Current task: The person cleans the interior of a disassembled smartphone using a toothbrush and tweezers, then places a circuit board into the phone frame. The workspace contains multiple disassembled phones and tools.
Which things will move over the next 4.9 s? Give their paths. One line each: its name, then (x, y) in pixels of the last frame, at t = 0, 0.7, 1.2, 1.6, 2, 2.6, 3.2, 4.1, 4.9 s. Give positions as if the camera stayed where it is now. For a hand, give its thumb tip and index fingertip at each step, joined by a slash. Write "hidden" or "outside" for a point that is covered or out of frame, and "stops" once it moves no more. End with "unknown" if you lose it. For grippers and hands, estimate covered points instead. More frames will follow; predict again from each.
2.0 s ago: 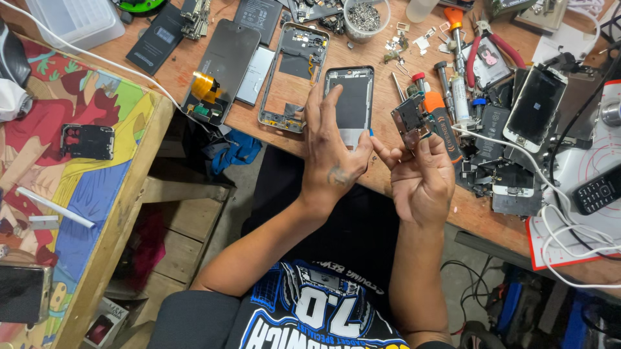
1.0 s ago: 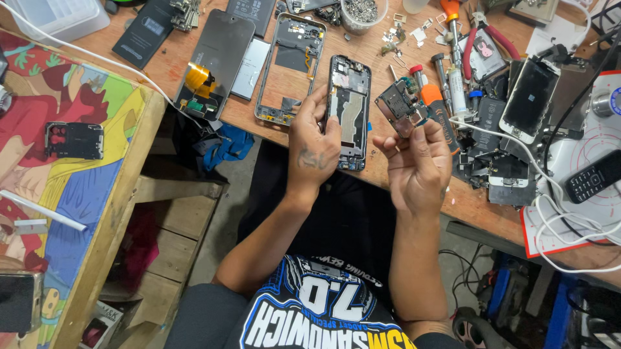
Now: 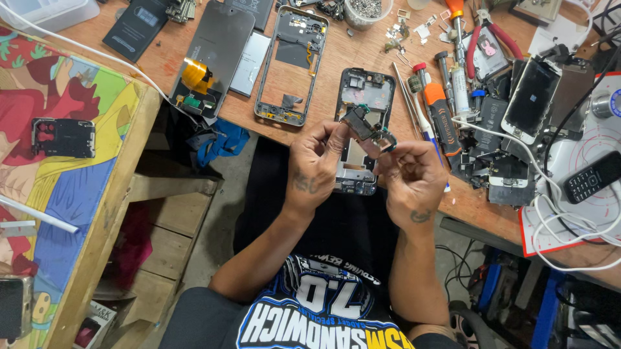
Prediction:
black phone chassis: (361, 132) (364, 155) (360, 151) (357, 153) (357, 154) (357, 152) (358, 155) stops
copper-shielded circuit board: (368, 131) (372, 159) (427, 87) (380, 107) (372, 109) (370, 114) (369, 118) stops
left hand: (345, 128)/(354, 136) (350, 148)/(358, 158) (348, 159)/(351, 140) (346, 159)/(333, 104) (347, 158)/(340, 109) (343, 156)/(343, 113) (347, 135)/(356, 117) (351, 125)/(358, 129) (349, 126)/(357, 129)
right hand: (384, 154)/(395, 149) (375, 141)/(366, 129) (433, 111)/(432, 106) (405, 113)/(403, 103) (394, 116)/(403, 104) (395, 121)/(401, 109) (392, 122)/(398, 107) stops

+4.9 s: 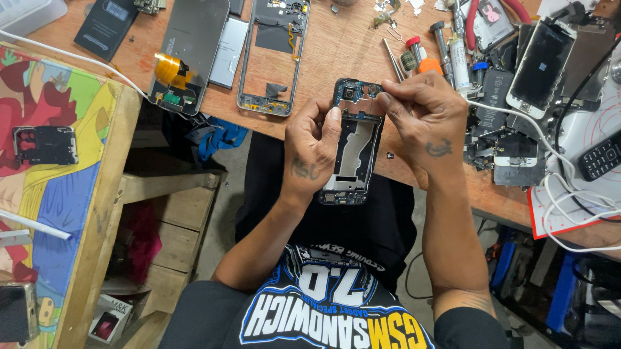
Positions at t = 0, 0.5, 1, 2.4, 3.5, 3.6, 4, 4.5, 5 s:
black phone chassis: (353, 142) (355, 143) (355, 146) (359, 141) (333, 114) (331, 113) (331, 98) (333, 91) (332, 91)
copper-shielded circuit board: (360, 101) (363, 101) (361, 105) (360, 100) (318, 70) (315, 69) (317, 54) (322, 48) (321, 49)
left hand: (338, 109)/(348, 111) (337, 110)/(348, 110) (361, 111)/(357, 111) (367, 98)/(360, 93) (323, 66)/(317, 77) (319, 65)/(315, 78) (331, 72)/(326, 60) (358, 90)/(333, 63) (362, 95)/(330, 66)
right hand: (382, 98)/(386, 85) (386, 95)/(383, 85) (385, 98)/(385, 93) (392, 101)/(383, 78) (364, 149)/(364, 92) (363, 146)/(362, 96) (365, 126)/(364, 113) (366, 125)/(367, 107) (366, 124)/(368, 109)

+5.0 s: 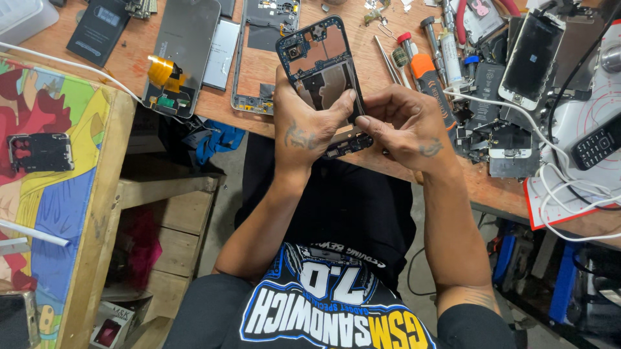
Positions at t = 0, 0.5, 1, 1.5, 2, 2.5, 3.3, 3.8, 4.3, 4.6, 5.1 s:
black phone chassis: (324, 89) (329, 95) (335, 97) (338, 101) (343, 110) (348, 115) (350, 120) (354, 122) stops
copper-shielded circuit board: (311, 47) (316, 51) (324, 51) (332, 54) (341, 61) (350, 70) (356, 80) (363, 87) stops
left hand: (354, 92)/(321, 65) (358, 92)/(326, 65) (362, 97)/(334, 61) (363, 103)/(341, 64) (363, 113)/(347, 73) (365, 124)/(356, 78) (364, 132)/(359, 82) (366, 135)/(364, 92) (364, 136)/(361, 91) (363, 136)/(364, 96) (362, 139)/(362, 102)
right hand: (360, 122)/(360, 107) (364, 112)/(367, 111) (367, 113)/(374, 113) (370, 117)/(375, 112) (373, 115)/(378, 123) (378, 107)/(378, 107) (381, 106)/(381, 99) (395, 102)/(389, 95) (397, 105)/(392, 97) stops

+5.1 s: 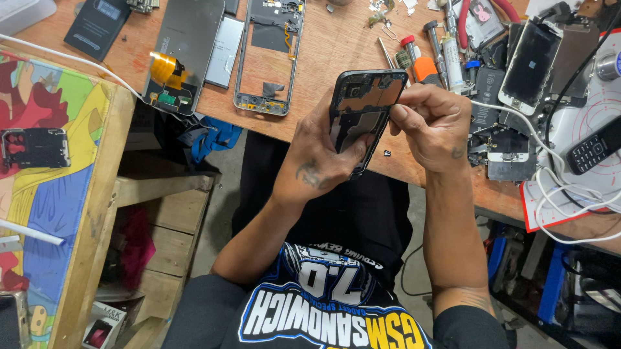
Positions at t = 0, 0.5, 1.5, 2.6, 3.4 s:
left hand: (367, 140)/(367, 103) (373, 134)/(375, 102) (369, 101)/(373, 98) (357, 96)/(370, 91) (344, 94)/(367, 98)

